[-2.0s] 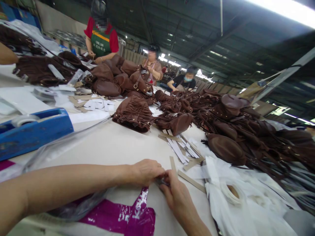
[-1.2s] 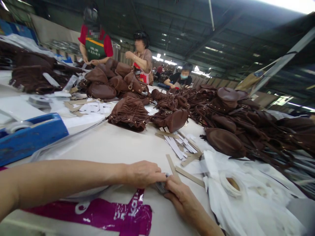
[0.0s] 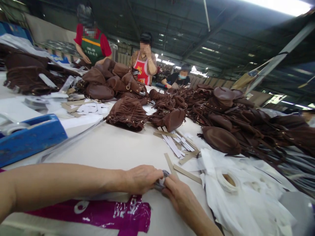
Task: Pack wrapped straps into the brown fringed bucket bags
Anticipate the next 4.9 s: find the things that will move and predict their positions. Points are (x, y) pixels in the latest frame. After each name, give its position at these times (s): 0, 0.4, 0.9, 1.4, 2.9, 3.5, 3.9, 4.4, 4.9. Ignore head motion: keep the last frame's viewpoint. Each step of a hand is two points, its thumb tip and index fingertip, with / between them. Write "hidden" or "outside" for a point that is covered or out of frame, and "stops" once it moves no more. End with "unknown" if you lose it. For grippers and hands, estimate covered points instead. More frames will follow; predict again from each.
strap wrapped in translucent sleeve: (161, 181) (165, 181) (166, 183) (166, 183) (168, 193) (167, 190) (164, 188) (163, 187) (160, 188)
left hand: (155, 186)/(158, 184) (157, 186)/(159, 185) (157, 191)/(160, 189) (159, 187)/(161, 187) (162, 197)/(161, 195) (160, 196)/(159, 197) (158, 195)/(157, 195) (156, 197)/(154, 199) (154, 203)/(154, 203)
right hand: (166, 190)/(163, 192) (167, 190)/(164, 189) (168, 193)/(164, 192) (169, 194)/(165, 193) (173, 204)/(172, 210) (174, 204)/(168, 203) (171, 205)/(166, 205) (168, 206)/(164, 205) (166, 205)/(163, 207)

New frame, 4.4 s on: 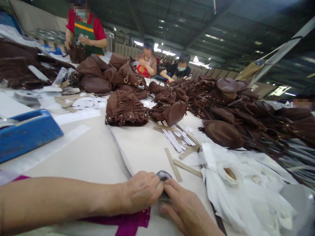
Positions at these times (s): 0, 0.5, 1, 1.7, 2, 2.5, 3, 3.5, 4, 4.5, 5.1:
brown fringed bucket bag: (127, 109) (126, 111) (125, 113) (123, 116) (123, 117) (123, 122) (123, 128) (122, 129) (123, 131) (119, 128) (119, 128)
strap wrapped in translucent sleeve: (163, 182) (160, 183) (160, 186) (161, 179) (160, 183) (159, 180) (157, 178) (156, 177) (152, 169) (146, 167) (146, 135)
left hand: (156, 192)/(155, 194) (154, 198)/(154, 198) (154, 194)/(153, 194) (153, 190)/(154, 190) (148, 186)/(151, 186) (147, 189)/(153, 183) (150, 192)/(152, 187) (147, 183)/(148, 181) (143, 177)/(144, 175) (142, 171)/(144, 170) (139, 144)/(145, 142)
right hand: (168, 201)/(164, 200) (166, 200)/(164, 202) (163, 200)/(164, 204) (168, 193)/(160, 183) (167, 195)/(159, 194) (168, 193)/(158, 188) (164, 192)/(155, 186) (162, 189)/(155, 188) (157, 181)/(149, 181) (152, 170)/(151, 174) (174, 155)/(174, 159)

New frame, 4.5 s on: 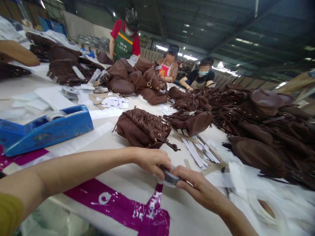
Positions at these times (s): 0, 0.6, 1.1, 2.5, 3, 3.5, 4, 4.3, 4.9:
strap wrapped in translucent sleeve: (169, 176) (175, 144) (172, 140) (175, 144) (177, 147) (178, 153) (178, 159) (174, 166) (176, 162)
tan cardboard strip: (188, 165) (188, 165) (191, 177) (184, 176) (183, 176) (180, 176) (176, 173) (171, 175) (170, 158)
left hand: (164, 180)/(167, 179) (167, 152)/(173, 151) (169, 143)/(173, 142) (170, 151)/(178, 148) (170, 154)/(176, 152) (170, 160)/(174, 161) (171, 164)/(169, 167) (169, 176)/(173, 164) (169, 170)/(176, 154)
right hand: (177, 182)/(175, 186) (198, 169)/(197, 174) (192, 171)/(193, 169) (182, 162)/(185, 166) (184, 163)/(184, 164) (176, 155)/(175, 156) (177, 164)/(185, 161) (176, 169)/(182, 162) (176, 167)/(188, 155)

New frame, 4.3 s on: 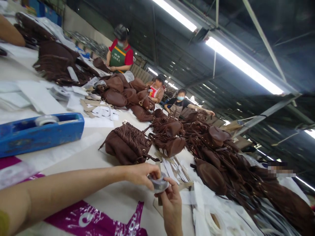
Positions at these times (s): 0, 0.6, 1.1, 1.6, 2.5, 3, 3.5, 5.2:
strap wrapped in translucent sleeve: (158, 183) (160, 179) (158, 175) (159, 181) (162, 179) (158, 182) (151, 184) hidden
tan cardboard strip: (159, 190) (159, 175) (161, 186) (162, 179) (161, 175) hidden hidden hidden
left hand: (154, 192)/(158, 181) (155, 186)/(161, 172) (155, 181)/(158, 178) (153, 187)/(157, 188) (159, 182)/(155, 184) (156, 181)/(153, 182) (155, 182)/(155, 182) unknown
right hand: (161, 185)/(164, 180) (161, 183)/(169, 174) (163, 205)/(164, 188) (161, 187)/(162, 191) (162, 179)/(164, 187) (162, 179)/(160, 180) (159, 187)/(155, 181) outside

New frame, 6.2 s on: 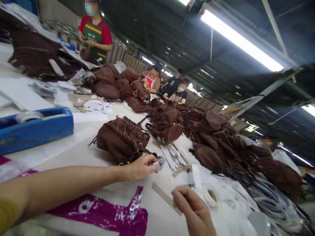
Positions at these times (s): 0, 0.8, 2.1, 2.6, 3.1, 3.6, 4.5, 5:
brown fringed bucket bag: (122, 139) (122, 139) (122, 139) (122, 139) (122, 139) (122, 139) (122, 139) (125, 128)
strap wrapped in translucent sleeve: (157, 165) (148, 159) (153, 174) (146, 174) (150, 172) (154, 176) (107, 162) (107, 162)
left hand: (157, 169)/(157, 168) (157, 171)/(156, 171) (156, 173)/(158, 176) (157, 184)/(156, 170) (158, 182)/(157, 177) (157, 183)/(161, 187) (97, 148)/(106, 153) (128, 143)/(132, 132)

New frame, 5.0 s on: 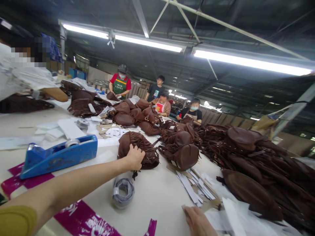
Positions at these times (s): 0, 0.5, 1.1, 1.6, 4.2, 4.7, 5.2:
short brown strap with gold buckle: hidden hidden (165, 162) (168, 220) (160, 223) (160, 223) (147, 192)
left hand: (142, 165)/(145, 154) (138, 146)/(140, 147) (137, 149)/(139, 150) (169, 221)/(168, 227) outside outside outside
right hand: (190, 217)/(182, 214) (168, 173)/(164, 167) (175, 171)/(173, 171) outside outside unknown

